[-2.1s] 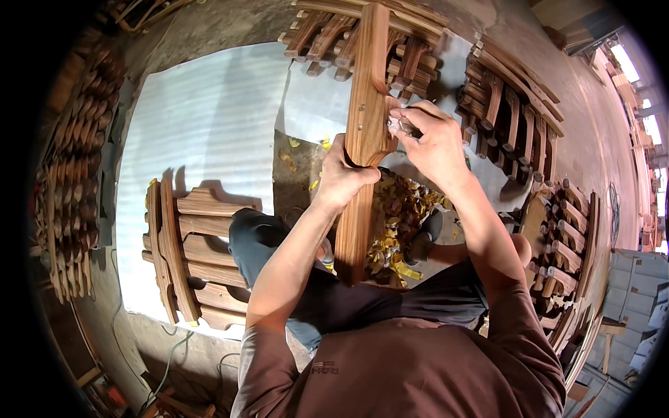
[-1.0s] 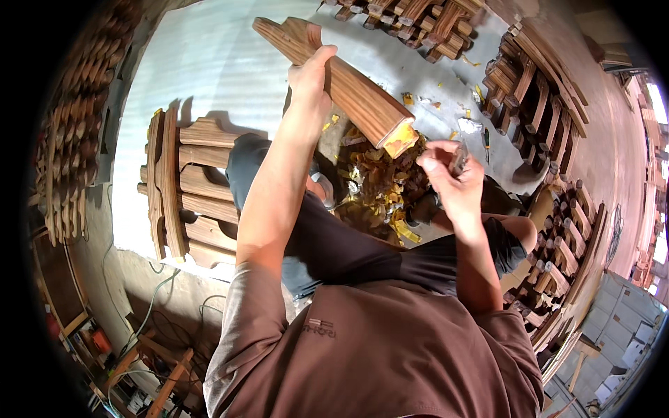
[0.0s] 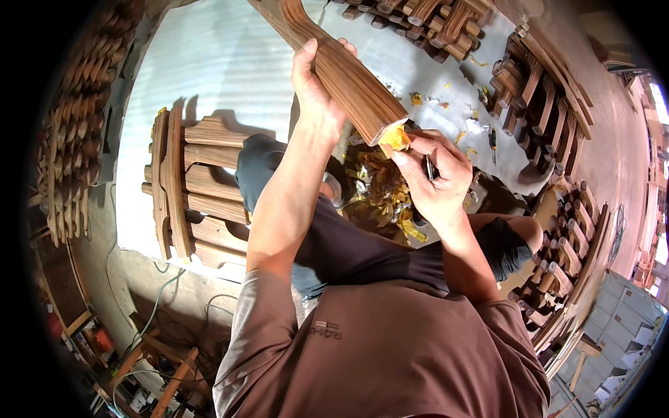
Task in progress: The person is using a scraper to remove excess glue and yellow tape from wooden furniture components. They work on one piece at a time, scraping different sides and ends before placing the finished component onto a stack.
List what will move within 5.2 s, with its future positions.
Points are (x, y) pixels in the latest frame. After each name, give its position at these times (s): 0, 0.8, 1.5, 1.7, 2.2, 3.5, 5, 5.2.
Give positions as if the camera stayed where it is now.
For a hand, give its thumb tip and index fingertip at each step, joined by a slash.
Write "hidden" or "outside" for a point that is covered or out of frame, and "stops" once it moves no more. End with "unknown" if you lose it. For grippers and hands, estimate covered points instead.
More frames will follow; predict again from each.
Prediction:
small metal scraper: (429, 167) (415, 188) (450, 169) (454, 157) (429, 174) (428, 146) (423, 184) (463, 133)
strip of yellow tape: (394, 137) (397, 146) (412, 141) (403, 131) (404, 146) (402, 137) (403, 157) (408, 148)
left hand: (313, 40)/(334, 41) (331, 47)/(342, 46) (341, 58)/(357, 37) (322, 56)/(334, 31) (344, 62)/(347, 32) (333, 58)/(343, 34) (341, 63)/(359, 41) (336, 62)/(355, 37)
right hand: (396, 153)/(404, 141) (420, 156)/(418, 144) (427, 146)/(434, 138) (446, 157)/(453, 150) (421, 157)/(415, 148) (436, 161)/(448, 166) (427, 155)/(424, 139) (435, 126)/(432, 124)

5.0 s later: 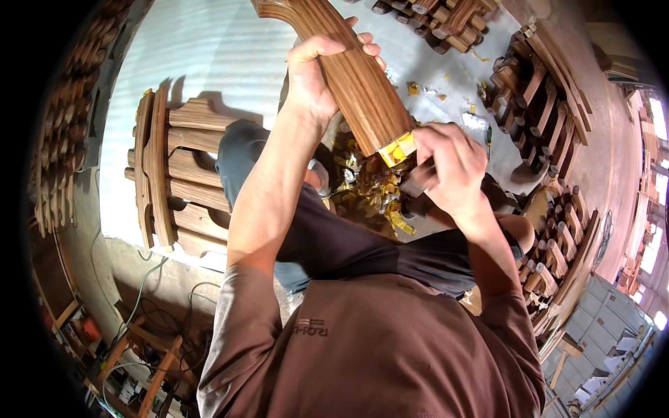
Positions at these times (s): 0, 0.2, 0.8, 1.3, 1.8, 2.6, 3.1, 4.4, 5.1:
shaped wooden furniture piece: (324, 33) (319, 29) (323, 26) (273, 14) outside outside (387, 11) (546, 121) (557, 101)
small metal scraper: (418, 180) (464, 128) (454, 126) (467, 192) (425, 173) (403, 143) (435, 159) hidden hidden
strip of yellow tape: (398, 149) (404, 140) (409, 144) (407, 153) (412, 163) hidden hidden hidden hidden
left hand: (338, 44)/(359, 22) (333, 42)/(355, 18) (321, 45)/(350, 12) (310, 33)/(314, 5) (345, 45)/(352, 15) (388, 69)/(336, 36) (382, 68)/(366, 34) (371, 77)/(375, 60) (368, 101)/(373, 92)
right hand: (425, 149)/(424, 132) (434, 119)/(432, 116) (421, 125)/(418, 124) (430, 169)/(434, 170) (420, 173)/(420, 162) (377, 147)/(396, 122) (414, 158)/(420, 142) (523, 139)/(540, 116) (549, 124)/(558, 110)

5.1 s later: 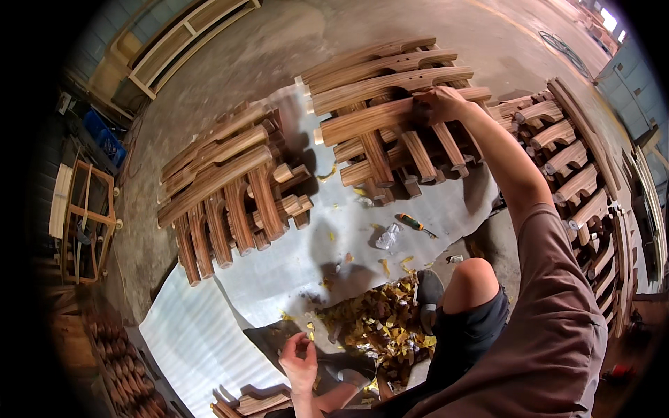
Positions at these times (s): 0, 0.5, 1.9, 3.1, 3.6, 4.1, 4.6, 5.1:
shaped wooden furniture piece: (399, 113) (377, 127) stops
shaped wooden furniture piece: outside outside outside (278, 370) (275, 368) (248, 378) (233, 382) (230, 401)
small metal scraper: hidden hidden (414, 213) (308, 349) (272, 300) (365, 375) (326, 380) (344, 410)
strip of yellow tape: hidden hidden outside hidden hidden (340, 372) (317, 387) (313, 410)
left hand: (310, 343)/(304, 334) (285, 349)/(276, 341) outside (326, 372)/(299, 351) (316, 370)/(294, 343) (238, 362)/(244, 353) (216, 371)/(217, 361) (230, 391)/(226, 374)
right hand: (430, 121)/(418, 97) (413, 153)/(406, 145) (416, 215)/(419, 209) (307, 346)/(295, 345) (308, 305)/(296, 312) (357, 385)/(355, 376) (321, 394)/(314, 380) (327, 406)/(313, 408)

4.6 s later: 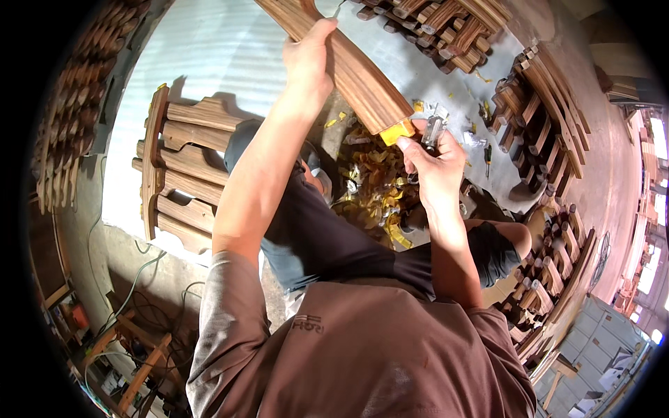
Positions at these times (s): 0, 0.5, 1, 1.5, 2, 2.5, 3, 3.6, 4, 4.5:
shaped wooden furniture piece: (322, 44) (314, 42) (320, 40) (313, 42) (314, 40) (312, 44) (297, 32) (299, 33) (280, 29) (291, 8)
small metal scraper: (431, 134) (418, 169) (384, 194) (407, 163) (404, 135) (405, 151) (400, 161) (443, 108) (422, 159) (429, 207)
strip of yellow tape: (396, 133) (375, 142) (373, 151) (387, 136) (386, 134) (382, 130) (377, 128) (397, 126) (382, 143) hidden
left hand: (327, 20)/(324, 23) (323, 39)/(336, 31) (331, 42)/(342, 32) (334, 45)/(351, 41) (324, 44)/(324, 18) (316, 41)/(324, 27) (306, 39)/(313, 12) (310, 44)/(320, 14) (297, 41)/(296, 10) (322, 47)/(282, 21)
right hand: (399, 139)/(408, 124) (387, 154)/(392, 137) (393, 167)/(388, 149) (404, 148)/(410, 131) (405, 147)/(417, 152) (410, 167)/(416, 168) (404, 139)/(397, 122) (420, 113)/(421, 109) (397, 166)/(400, 159) (441, 182)/(437, 178)

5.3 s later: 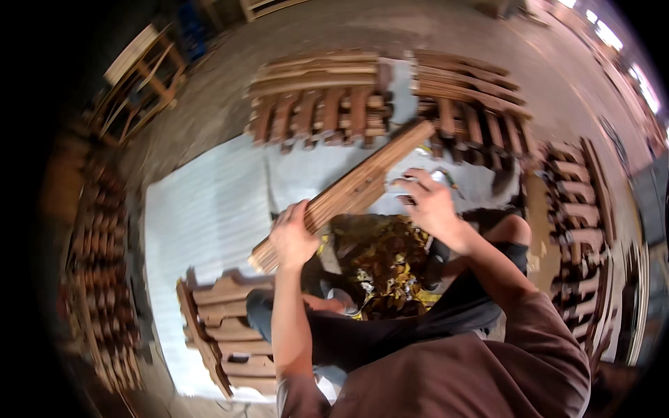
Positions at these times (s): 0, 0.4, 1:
shaped wooden furniture piece: (350, 193) (366, 207) (372, 222)
small metal scraper: (402, 188) (401, 198) (399, 211)
left hand: (306, 228)/(306, 200) (320, 233)/(326, 205) (339, 239)/(348, 211)
right hand: (408, 201)/(400, 185) (398, 227)/(393, 193) (402, 235)/(386, 202)

